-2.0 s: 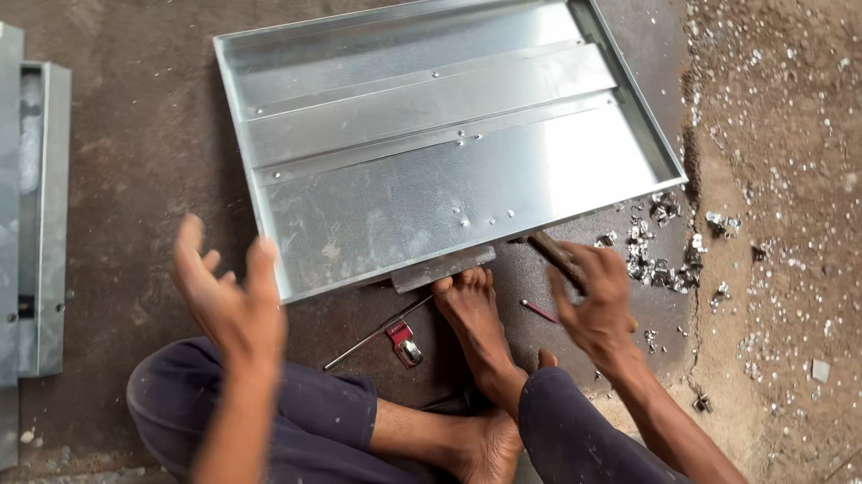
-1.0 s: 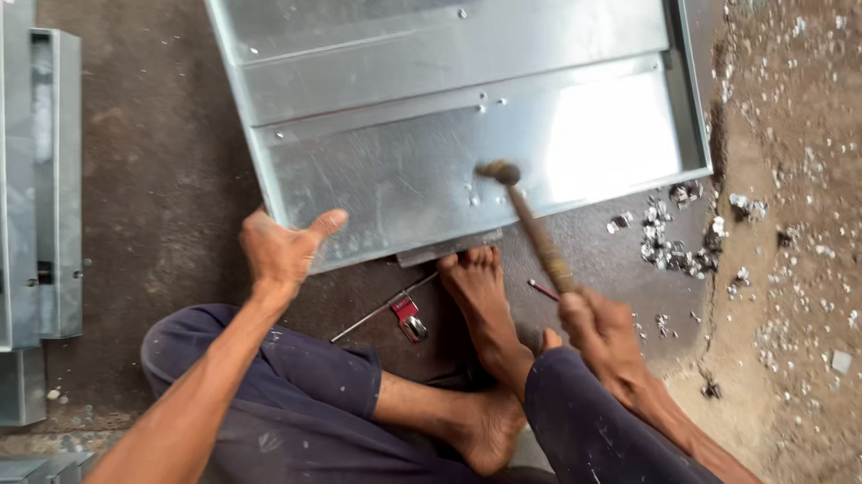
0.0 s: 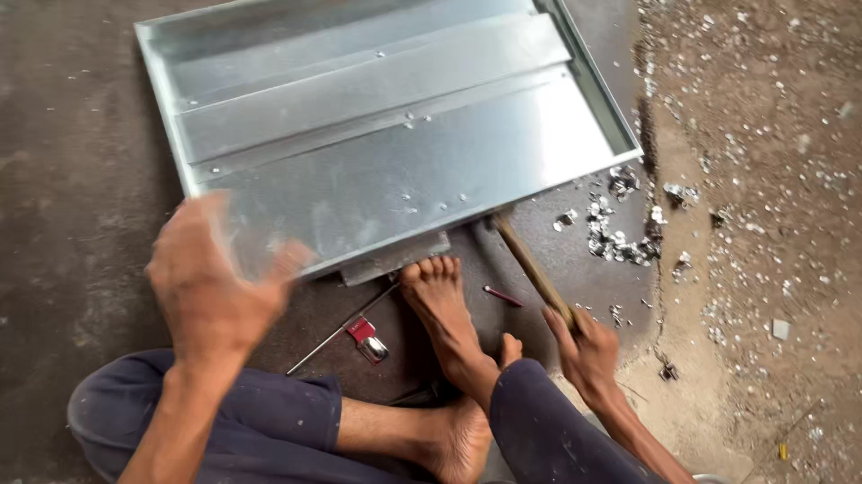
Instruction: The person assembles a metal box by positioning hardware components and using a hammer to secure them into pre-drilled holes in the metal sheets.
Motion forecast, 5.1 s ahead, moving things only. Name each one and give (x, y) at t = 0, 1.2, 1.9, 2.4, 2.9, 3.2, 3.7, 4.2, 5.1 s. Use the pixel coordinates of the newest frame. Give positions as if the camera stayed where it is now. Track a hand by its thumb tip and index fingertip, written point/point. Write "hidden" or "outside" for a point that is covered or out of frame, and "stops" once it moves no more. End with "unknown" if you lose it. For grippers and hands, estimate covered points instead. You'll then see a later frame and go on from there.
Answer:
galvanized metal tray panel: (384, 121) (461, 99) (464, 71) (439, 149) (413, 169) stops
steel latch rod with hasp: (347, 327) (325, 354) (362, 343) (510, 296) (424, 254) (419, 253) (387, 186) (375, 146) (339, 141)
left hand: (314, 265)/(234, 201) (408, 313)/(400, 290) (437, 306)/(435, 282) (472, 303)/(485, 285) (457, 265)/(456, 243) (445, 262)/(443, 244) (447, 196)/(448, 192) (444, 148)/(448, 152) (385, 150)/(382, 142)
right hand: (550, 315)/(563, 328) (549, 248)/(524, 232) (523, 171)/(519, 182) (520, 301)/(517, 309) (650, 321)/(652, 314) (686, 324)/(683, 323) (650, 261)/(650, 258) (563, 201)/(570, 206) (392, 131)/(393, 133)

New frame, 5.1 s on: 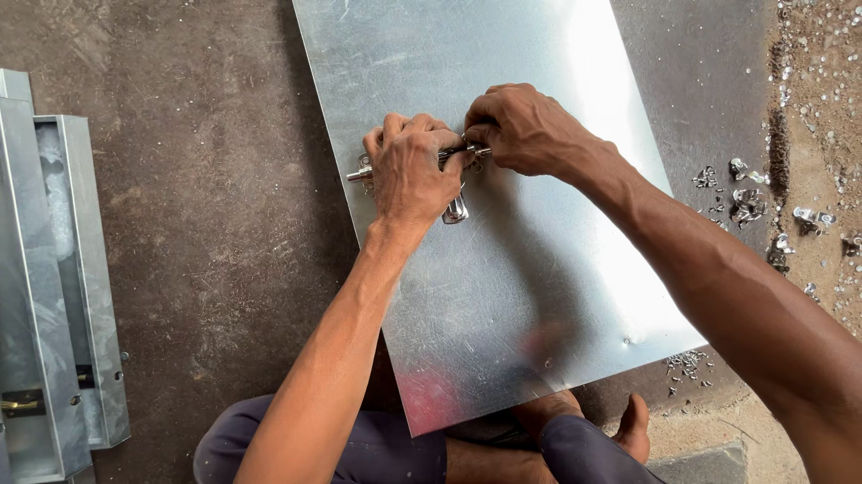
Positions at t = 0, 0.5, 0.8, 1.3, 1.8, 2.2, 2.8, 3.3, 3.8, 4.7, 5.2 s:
galvanized metal tray panel: (492, 175) (492, 175) (492, 175) (492, 175) (492, 175) (492, 190) (682, 204) (577, 182) (458, 209) (389, 130) (397, 133)
wooden-handled hammer: hidden hidden hidden hidden hidden hidden (797, 481) (797, 481) (797, 481) (797, 481) (649, 282)
steel latch rod with hasp: (424, 161) (412, 158) (408, 159) (411, 157) (429, 160) (423, 166) outside (638, 234) (560, 346) (457, 241) (479, 275)
rectangular steel anvil block: (543, 369) (543, 369) (543, 369) (543, 369) (543, 369) (543, 369) (543, 369) hidden hidden (512, 281) hidden
left hand: (467, 156)/(463, 146) (456, 153)/(457, 144) (453, 151)/(455, 143) (449, 152)/(454, 142) (468, 156)/(469, 145) (375, 229)/(355, 207) outside (536, 326)/(600, 293) (443, 338)/(455, 320) (355, 179)/(388, 152) (374, 205)/(409, 186)
right hand: (477, 133)/(475, 133) (482, 136)/(480, 134) (470, 157)/(466, 151) (467, 151)/(488, 119) (482, 157)/(491, 146) (479, 159)/(463, 149) outside (543, 247)/(524, 218) (524, 300)/(504, 261) (459, 244)/(488, 186) (613, 276)/(653, 238)

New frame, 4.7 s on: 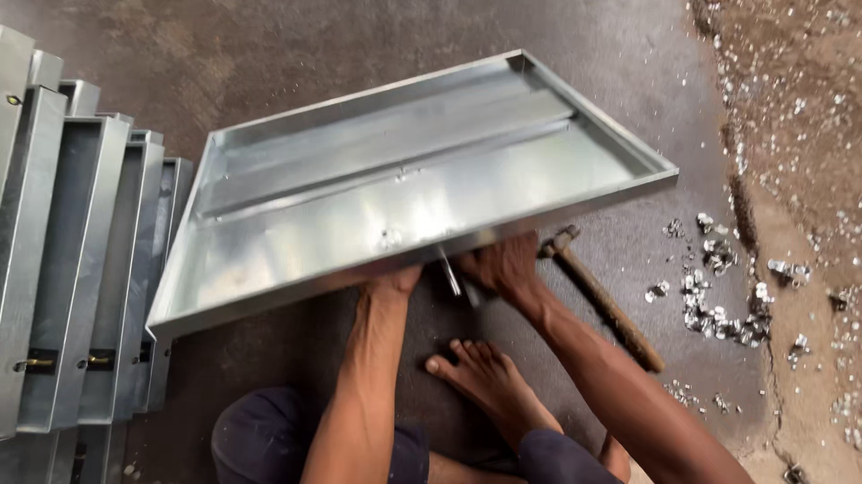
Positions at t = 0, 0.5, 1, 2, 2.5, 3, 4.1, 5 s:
galvanized metal tray panel: (397, 188) (407, 196) (401, 202) (410, 204) (410, 209) (416, 200) (445, 201) (444, 187)
wooden-handled hammer: (602, 298) (592, 287) (577, 278) (544, 259) (504, 234) (587, 252) (619, 173) (613, 167)
steel latch rod with hasp: (448, 273) (468, 304) (476, 325) (480, 329) (483, 331) (485, 326) (507, 317) (506, 306)
left hand: (368, 222)/(393, 201) (383, 244)/(411, 229) (395, 250)/(427, 237) (399, 252)/(431, 238) (402, 252)/(434, 240) (403, 255)/(436, 242) (422, 238)/(459, 225) (433, 228)/(470, 217)
right hand: (445, 268)/(470, 226) (584, 303)/(615, 269) (602, 279)/(616, 260) (577, 324)/(568, 326) (538, 287)/(542, 318) (552, 293)/(550, 324) (574, 277)/(599, 255) (571, 267)/(599, 249)

